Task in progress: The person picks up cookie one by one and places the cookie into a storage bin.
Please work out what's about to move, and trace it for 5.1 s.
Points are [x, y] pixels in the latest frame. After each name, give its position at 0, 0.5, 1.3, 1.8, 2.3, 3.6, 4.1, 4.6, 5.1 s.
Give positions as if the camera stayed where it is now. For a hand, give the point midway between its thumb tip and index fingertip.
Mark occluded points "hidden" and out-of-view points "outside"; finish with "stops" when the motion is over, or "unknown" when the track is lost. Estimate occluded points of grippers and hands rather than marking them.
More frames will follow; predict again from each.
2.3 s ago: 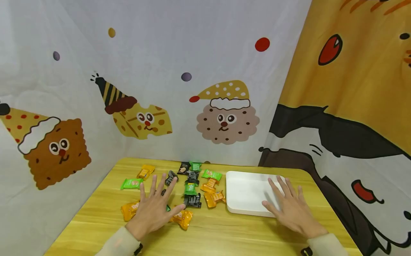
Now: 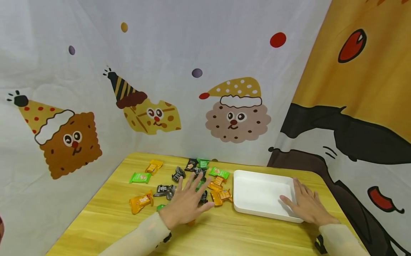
orange wrapped cookie: [222, 197] [222, 197] [222, 197] [229, 198] [230, 198] [225, 201] [227, 194] [233, 190] [245, 190]
left hand: [213, 191] [221, 193] [229, 194] [232, 198] [231, 199] [225, 198] [228, 191] [233, 186] [245, 187]

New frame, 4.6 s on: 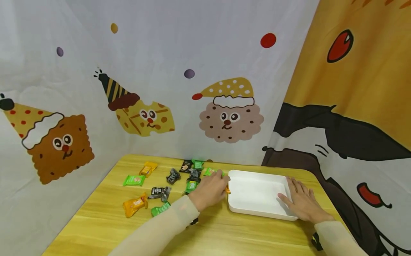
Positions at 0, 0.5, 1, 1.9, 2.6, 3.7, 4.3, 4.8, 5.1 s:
orange wrapped cookie: [227, 191] [239, 190] [259, 193] [271, 203] [263, 203] stops
black wrapped cookie: [191, 198] [191, 198] [191, 198] [191, 198] [191, 198] [191, 198] [195, 201] stops
left hand: [228, 186] [240, 187] [259, 192] [271, 201] [247, 193] [201, 198] [199, 201] stops

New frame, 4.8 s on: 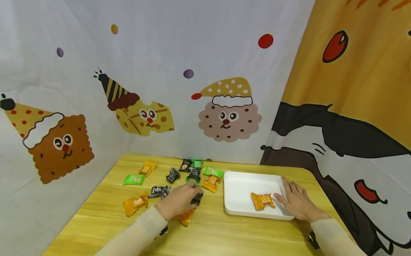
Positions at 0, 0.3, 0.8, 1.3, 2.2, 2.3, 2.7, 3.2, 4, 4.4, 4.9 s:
black wrapped cookie: [197, 198] [198, 199] [202, 201] [204, 201] [207, 200] [207, 199] [209, 195] [213, 193] [228, 187] [240, 186] [255, 185]
left hand: [201, 201] [201, 202] [204, 203] [208, 203] [209, 203] [209, 201] [211, 196] [214, 193] [230, 188] [242, 188] [257, 187]

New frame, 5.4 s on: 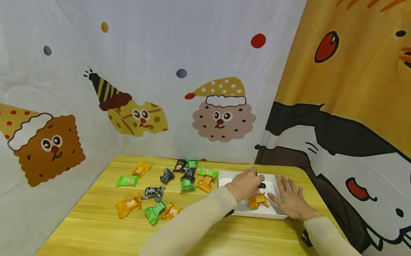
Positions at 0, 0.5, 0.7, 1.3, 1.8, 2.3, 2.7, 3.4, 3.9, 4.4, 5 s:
left hand: [262, 187] [268, 186] [269, 188] [257, 188] [235, 185] [207, 189] [194, 195] [185, 203] [185, 212] [184, 221] [180, 219]

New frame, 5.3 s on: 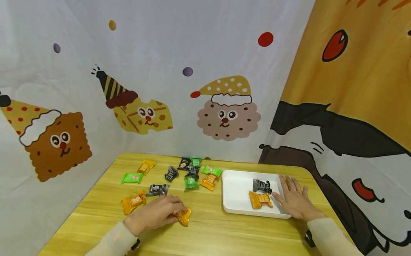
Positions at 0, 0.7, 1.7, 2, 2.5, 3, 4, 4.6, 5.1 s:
orange wrapped cookie: [183, 216] [186, 216] [190, 213] [194, 208] [207, 203] [219, 196] [238, 188] [246, 183] [251, 183]
left hand: [183, 217] [185, 219] [189, 216] [193, 211] [205, 206] [216, 199] [237, 191] [246, 187] [251, 187]

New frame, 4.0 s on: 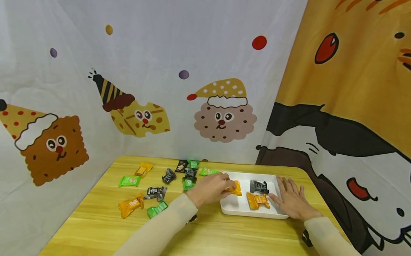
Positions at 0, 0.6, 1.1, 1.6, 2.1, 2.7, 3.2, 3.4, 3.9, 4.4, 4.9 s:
orange wrapped cookie: [234, 188] [243, 183] [248, 184] [251, 184] [248, 187] [243, 185] stops
left hand: [234, 192] [243, 187] [249, 187] [251, 187] [248, 188] [237, 188] [224, 190] [219, 190] [202, 195] [182, 202] [170, 211]

